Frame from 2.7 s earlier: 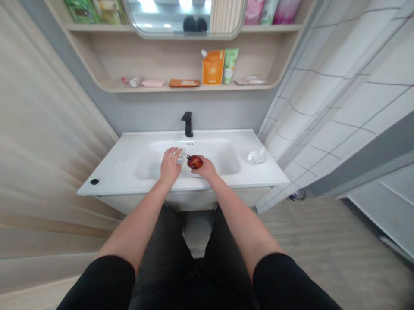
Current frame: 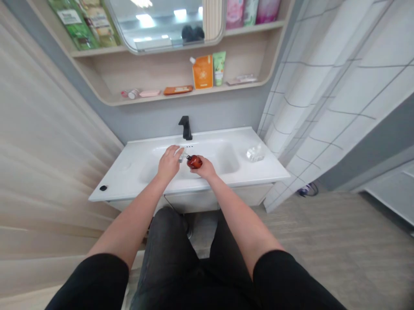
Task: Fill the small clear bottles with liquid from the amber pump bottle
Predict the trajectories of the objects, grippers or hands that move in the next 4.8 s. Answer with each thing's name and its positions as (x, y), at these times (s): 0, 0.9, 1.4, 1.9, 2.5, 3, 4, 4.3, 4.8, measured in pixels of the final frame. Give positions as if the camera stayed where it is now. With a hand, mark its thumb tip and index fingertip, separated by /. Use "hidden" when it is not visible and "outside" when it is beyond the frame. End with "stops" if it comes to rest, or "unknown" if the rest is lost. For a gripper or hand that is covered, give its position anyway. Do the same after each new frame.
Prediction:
small clear bottle: (181, 155) (181, 153) (182, 153) (182, 152) (183, 151) (184, 151) (185, 148) (183, 149) (161, 161)
left hand: (175, 159)/(184, 149) (176, 158)/(186, 148) (177, 158)/(186, 148) (177, 157)/(187, 147) (178, 156)/(188, 147) (179, 155)/(189, 147) (182, 154)/(191, 149) (179, 155)/(189, 148) (166, 165)/(155, 161)

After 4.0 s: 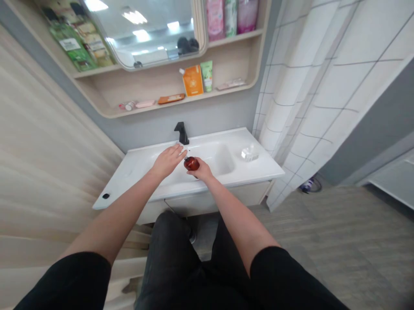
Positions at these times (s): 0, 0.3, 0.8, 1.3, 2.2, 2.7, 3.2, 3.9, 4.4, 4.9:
amber pump bottle: (191, 164) (192, 164) (192, 165) (193, 165) (193, 165) (192, 165) (223, 158) (250, 158) stops
small clear bottle: (180, 152) (179, 154) (159, 167) (147, 173) (125, 183) (124, 183) (125, 183) (125, 183) (160, 177) (192, 172)
left hand: (178, 159)/(187, 153) (175, 160)/(184, 152) (164, 170)/(153, 167) unknown
right hand: (187, 173)/(191, 159) (187, 173)/(191, 159) (186, 173)/(191, 160) (187, 172)/(193, 159) (187, 172)/(192, 160) (186, 172)/(192, 159) (216, 163)/(223, 151) (241, 162)/(255, 152) (199, 185)/(199, 171) (188, 177)/(192, 168)

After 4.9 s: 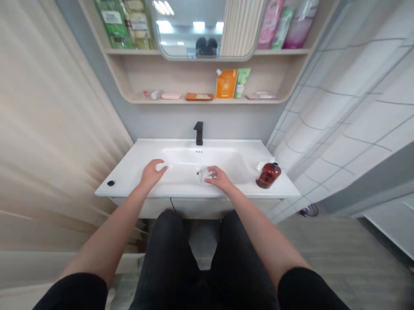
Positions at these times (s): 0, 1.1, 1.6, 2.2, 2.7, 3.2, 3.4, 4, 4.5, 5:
small clear bottle: (206, 175) (206, 173) (207, 173) (210, 172) (209, 175) (209, 175) (209, 173) (208, 173) (195, 169) (140, 159)
small white pump cap: hidden (196, 160) (204, 163) (207, 166) (207, 165) (205, 165) (207, 165) (205, 164) (191, 161) (135, 152)
left hand: (166, 166)/(164, 162) (199, 161)/(196, 162) (206, 164)/(199, 165) (208, 172)/(214, 166) (209, 168)/(207, 165) (211, 166)/(203, 163) (205, 171)/(211, 163) (210, 172)/(209, 158) (195, 163)/(190, 157) (140, 153)/(132, 150)
right hand: (203, 179)/(207, 170) (204, 182)/(208, 170) (204, 180)/(207, 169) (204, 181)/(206, 170) (204, 180)/(207, 169) (204, 180)/(207, 170) (204, 181)/(207, 170) (205, 180)/(207, 170) (209, 172)/(208, 162) (207, 173)/(207, 169)

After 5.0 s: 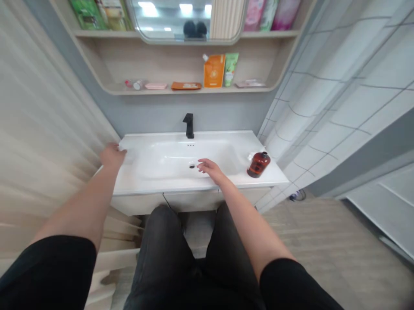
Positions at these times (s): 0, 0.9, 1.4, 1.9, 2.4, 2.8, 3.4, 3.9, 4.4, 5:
small clear bottle: (252, 157) (252, 157) (252, 154) (256, 142) (212, 165) (182, 169) (194, 164) stops
left hand: (126, 150)/(118, 147) (179, 172)/(175, 174) (178, 171)/(174, 172) (177, 171)/(173, 172) (196, 183)/(195, 158) (191, 177)/(183, 160) (193, 165)/(195, 158) (197, 168)/(191, 161) stops
right hand: (198, 167)/(197, 163) (240, 134)/(238, 133) (257, 151)/(255, 150) (261, 138)/(260, 136) (218, 156)/(212, 151) (189, 170)/(186, 144) (191, 170)/(197, 162) (189, 175)/(193, 165) stops

